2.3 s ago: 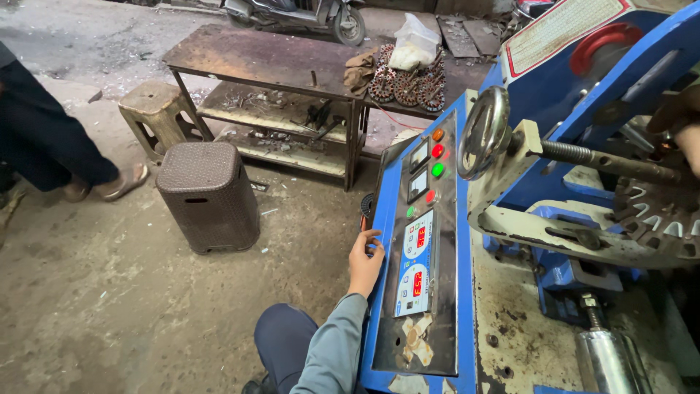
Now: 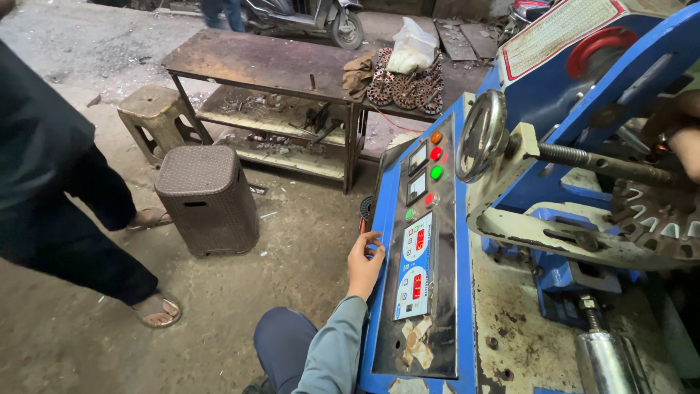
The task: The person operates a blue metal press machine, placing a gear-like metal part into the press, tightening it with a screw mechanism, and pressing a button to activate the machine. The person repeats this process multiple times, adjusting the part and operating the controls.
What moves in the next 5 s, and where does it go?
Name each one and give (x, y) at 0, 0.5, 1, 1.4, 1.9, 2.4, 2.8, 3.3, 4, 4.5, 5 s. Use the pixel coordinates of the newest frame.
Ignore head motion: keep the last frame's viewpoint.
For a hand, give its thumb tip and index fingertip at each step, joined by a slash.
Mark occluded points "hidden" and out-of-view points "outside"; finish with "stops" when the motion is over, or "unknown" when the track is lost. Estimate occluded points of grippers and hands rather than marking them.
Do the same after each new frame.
gear-like metal stator with copper windings: hidden hidden hidden (681, 205) (685, 204) (686, 204) (689, 204) (692, 209) (677, 204) (654, 171) (666, 179)
left hand: (382, 249)/(379, 235) (382, 251)/(381, 236) (382, 251)/(380, 237) (382, 250)/(382, 238) (383, 248)/(383, 237) (381, 239)/(382, 233) (461, 66)/(503, 10) (461, 153)/(470, 130) (510, 262)/(526, 252) (606, 160)/(610, 141) (620, 170)/(615, 143)

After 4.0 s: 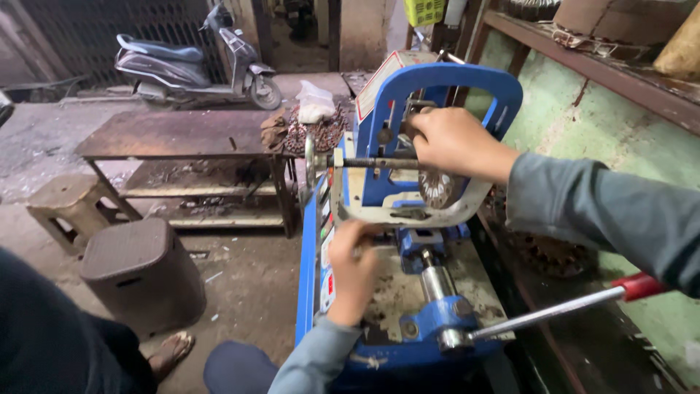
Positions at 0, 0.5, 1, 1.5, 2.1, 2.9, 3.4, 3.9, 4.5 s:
gear-like metal stator with copper windings: (439, 177) (442, 162) (450, 165) (450, 168) (445, 183) (447, 172) (452, 173) (456, 167) (441, 181)
chrome lever with red grip: (563, 310) (563, 310) (563, 310) (563, 310) (548, 303) (524, 294) (526, 291) (514, 303) (514, 303)
left hand: (364, 238)/(370, 228) (414, 161)/(416, 148) (425, 165)/(420, 149) (424, 168)/(428, 154) (416, 167)/(433, 157) (419, 179)/(422, 174) (421, 182)/(421, 177) (422, 176)/(424, 169) (419, 187)/(425, 178)
right hand: (418, 136)/(418, 133) (505, 156)/(515, 102) (593, 157)/(576, 177) (608, 223)/(589, 233) (238, 347)/(246, 343) (599, 198)/(577, 211) (601, 208)/(586, 208) (507, 181)/(513, 161) (429, 142)/(425, 132)

